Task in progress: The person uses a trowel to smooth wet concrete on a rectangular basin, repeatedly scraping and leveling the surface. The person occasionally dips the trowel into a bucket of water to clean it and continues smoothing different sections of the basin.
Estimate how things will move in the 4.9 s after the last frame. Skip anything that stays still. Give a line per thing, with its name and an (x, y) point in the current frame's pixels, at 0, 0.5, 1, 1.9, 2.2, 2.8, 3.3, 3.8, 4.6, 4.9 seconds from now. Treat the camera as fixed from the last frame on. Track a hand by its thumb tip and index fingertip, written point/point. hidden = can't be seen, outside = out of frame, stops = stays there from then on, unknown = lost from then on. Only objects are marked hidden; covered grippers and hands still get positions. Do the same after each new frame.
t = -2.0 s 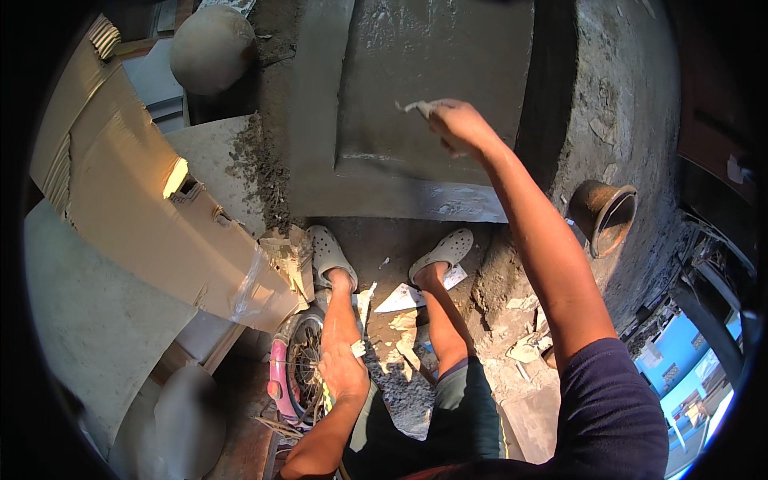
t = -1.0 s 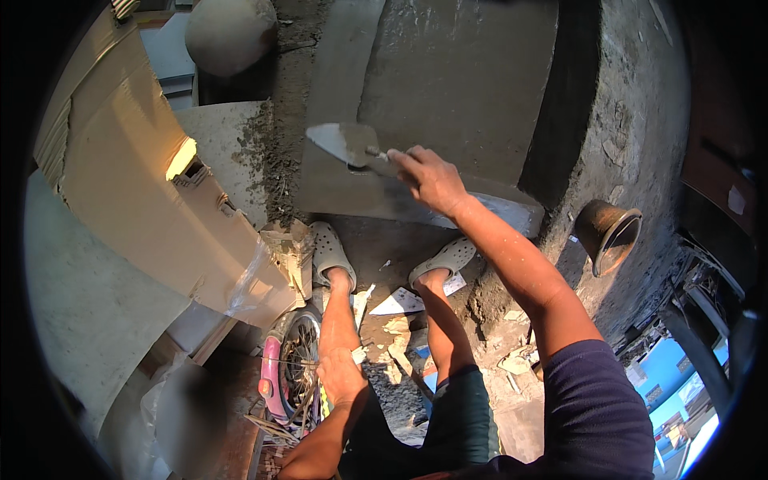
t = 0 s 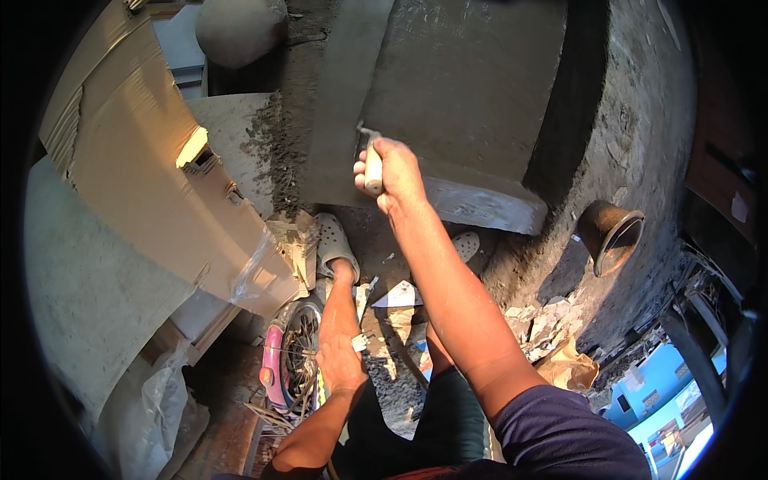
pointed steel trowel with wooden handle: (367, 138) (444, 137) (534, 192) (528, 180) (529, 188) (494, 180) (481, 410) (470, 427) hidden hidden
cement-stained bucket: (611, 236) (611, 236) (611, 236) (611, 236) (611, 236) (611, 236) (611, 236) (615, 240) (678, 261) (707, 249)
small folded wad of paper: (359, 343) (354, 341) (353, 343) (357, 343) (358, 352) (357, 328) (519, 256) (630, 229) (701, 257) (729, 246)
left hand: (357, 355)/(348, 345) (351, 350)/(343, 343) (349, 349)/(343, 344) (353, 350)/(346, 345) (355, 359)/(348, 353) (354, 337)/(346, 329) (527, 262)/(509, 263) (634, 230)/(623, 240) (702, 263)/(689, 270) (731, 243)/(720, 252)
right hand: (379, 133)/(371, 138) (455, 130)/(454, 125) (550, 185)/(548, 190) (539, 162)/(536, 168) (538, 172)/(536, 177) (516, 209)/(515, 196) (473, 413)/(471, 417) (469, 428)/(462, 429) (628, 411)/(620, 409) (662, 378)/(654, 379)

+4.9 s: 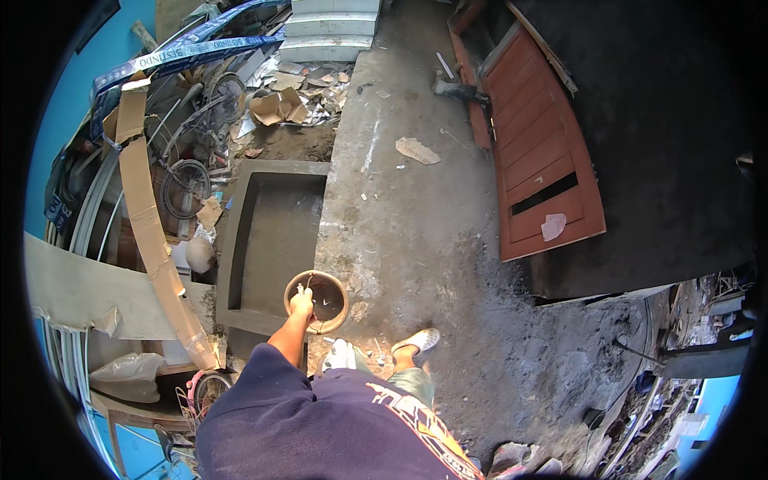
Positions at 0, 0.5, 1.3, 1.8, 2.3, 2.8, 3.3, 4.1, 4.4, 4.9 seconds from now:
pointed steel trowel with wooden handle: hidden hidden (494, 122) (441, 46) (340, 31) (278, 87) (313, 139) (331, 158) (331, 154) (315, 149)
cement-stained bucket: (316, 301) (348, 287) (334, 198) (353, 155) (353, 144) (344, 148) (348, 161) (339, 160) (340, 161) (356, 162)
small folded wad of paper: (300, 289) (313, 284) (316, 219) (336, 169) (356, 153) (355, 151) (366, 159) (360, 161) (364, 163) (392, 172)
left hand: (309, 287)/(311, 297) (316, 274)/(329, 281) (310, 213)/(323, 208) (333, 167)/(339, 161) (353, 155)/(356, 145) (349, 152)/(349, 146) (361, 162)/(361, 157) (356, 160)/(360, 163) (358, 162)/(362, 165) (385, 174)/(386, 174)
right hand: (466, 435)/(461, 439) (550, 335)/(549, 344) (493, 121)/(496, 125) (441, 49)/(445, 49) (348, 29)/(347, 28) (282, 74)/(274, 78) (306, 128)/(302, 134) (325, 150)/(322, 154) (324, 143)/(320, 149) (313, 136)/(307, 141)

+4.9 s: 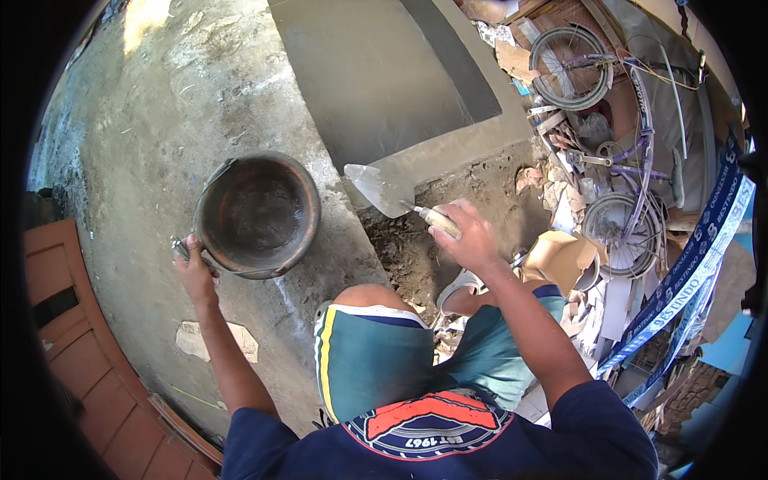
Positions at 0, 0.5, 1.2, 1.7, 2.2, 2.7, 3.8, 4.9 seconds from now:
pointed steel trowel with wooden handle: (400, 200) (469, 181) (375, 209) (476, 164) (445, 169) (506, 148) (505, 144) (388, 199)
small folded wad of paper: (180, 248) (145, 267) (530, 293) (541, 304) (530, 282) (488, 251) (485, 240) (511, 233)
left hand: (189, 236)/(198, 243) (149, 244)/(156, 242) (530, 300)/(524, 290) (548, 308)/(536, 303) (543, 283)/(525, 289) (504, 258)/(499, 277) (499, 245)/(494, 262) (523, 232)/(512, 250)
right hand: (434, 231)/(439, 208) (484, 206)/(493, 196) (391, 240)/(396, 226) (474, 190)/(481, 186) (456, 200)/(460, 200) (507, 169)/(510, 174) (507, 169)/(513, 175) (407, 231)/(414, 215)

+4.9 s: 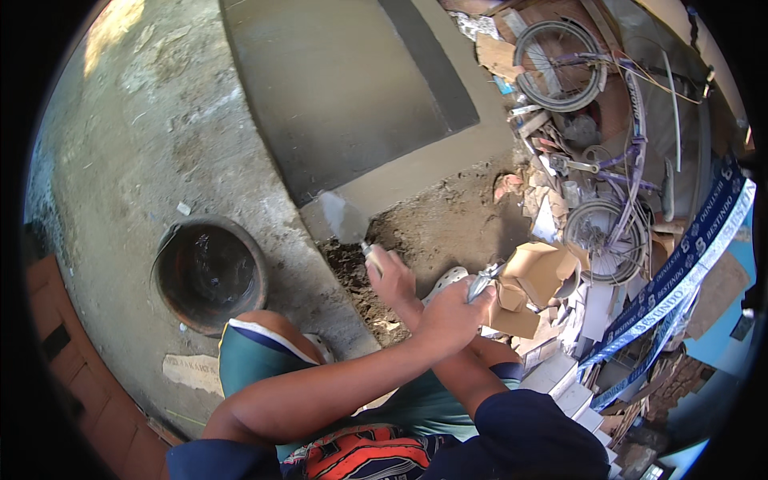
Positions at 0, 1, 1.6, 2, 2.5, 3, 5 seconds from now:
pointed steel trowel with wooden handle: (352, 228) (520, 168) (440, 197) (424, 135) (319, 177) (396, 147) (456, 126)
small folded wad of paper: (479, 286) (536, 276) (474, 266) (493, 218) (521, 170) (498, 164) (505, 165)
left hand: (491, 287)/(479, 302) (549, 268)/(552, 286) (483, 252)/(495, 268) (500, 207)/(496, 220) (523, 167)/(517, 173) (498, 153)/(495, 165) (507, 161)/(506, 173)
right hand: (373, 262)/(380, 244) (518, 184)/(521, 183) (468, 218)/(465, 215) (442, 127)/(438, 124) (332, 158)/(332, 167) (406, 131)/(407, 134) (463, 113)/(464, 116)

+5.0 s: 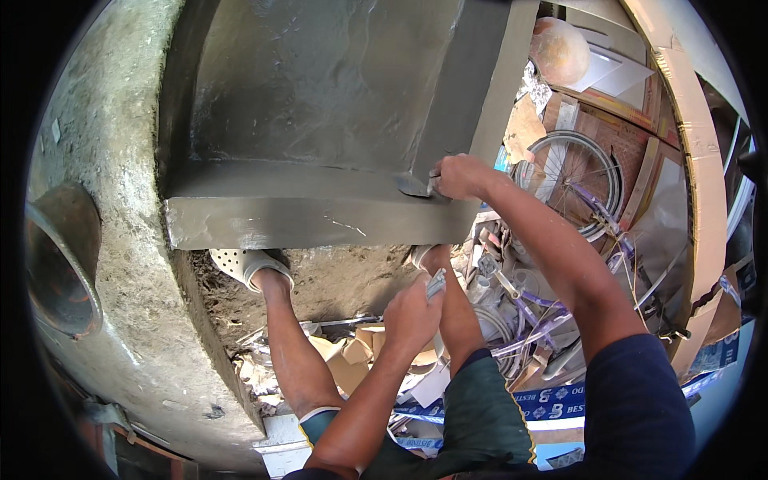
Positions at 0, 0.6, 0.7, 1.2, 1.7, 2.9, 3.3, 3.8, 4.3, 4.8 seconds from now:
pointed steel trowel with wooden handle: (421, 185) (388, 176) (332, 171) (425, 171) (416, 178) (264, 177) (434, 184) (353, 183) (426, 182) (421, 172)
small folded wad of paper: (436, 283) (433, 273) (437, 272) (446, 266) (441, 264) (467, 297) (468, 295) (477, 296) (471, 296) (471, 294)
left hand: (441, 285)/(430, 290) (441, 272)/(430, 278) (445, 270)/(433, 273) (450, 268)/(437, 269) (446, 266)/(434, 269) (465, 300)/(453, 298) (465, 303)/(455, 302) stops
right hand: (441, 180)/(438, 179) (414, 172)/(426, 177) (375, 170)/(384, 176) (446, 162)/(448, 173) (432, 166)/(439, 178) (313, 166)/(302, 162) (473, 186)/(467, 187) (390, 180)/(392, 187) (446, 180)/(444, 175) (437, 166)/(444, 174)

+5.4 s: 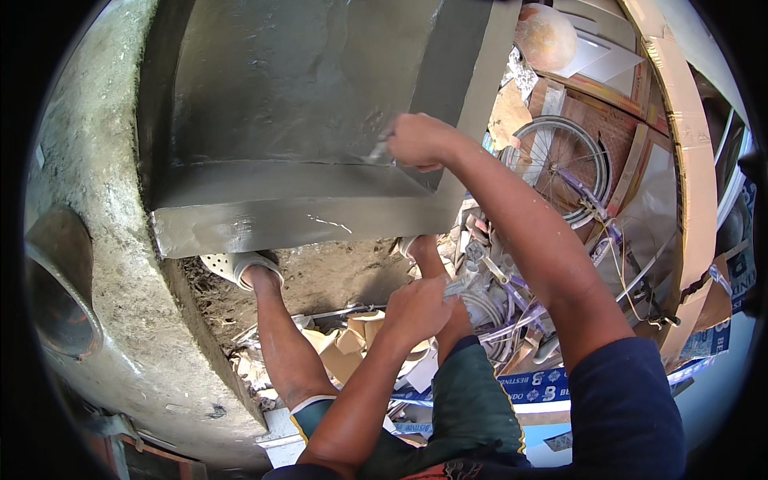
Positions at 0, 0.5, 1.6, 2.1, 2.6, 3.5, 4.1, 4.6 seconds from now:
pointed steel trowel with wooden handle: (379, 150) (402, 172) (204, 214) (207, 165) (204, 190) (212, 181) (195, 174) (276, 171)
left hand: (454, 299)/(443, 293) (459, 299)/(448, 291) (465, 300)/(466, 297) (474, 308)/(470, 287) (477, 306)/(473, 308) (471, 318)/(471, 313) (476, 306)/(468, 280) (464, 301)/(461, 300)
right hand: (404, 156)/(407, 165) (422, 160)/(425, 172) (250, 185)/(239, 172) (231, 149)/(226, 142) (227, 173)/(217, 164) (236, 170)/(233, 160) (218, 164)/(213, 156) (302, 163)/(293, 156)

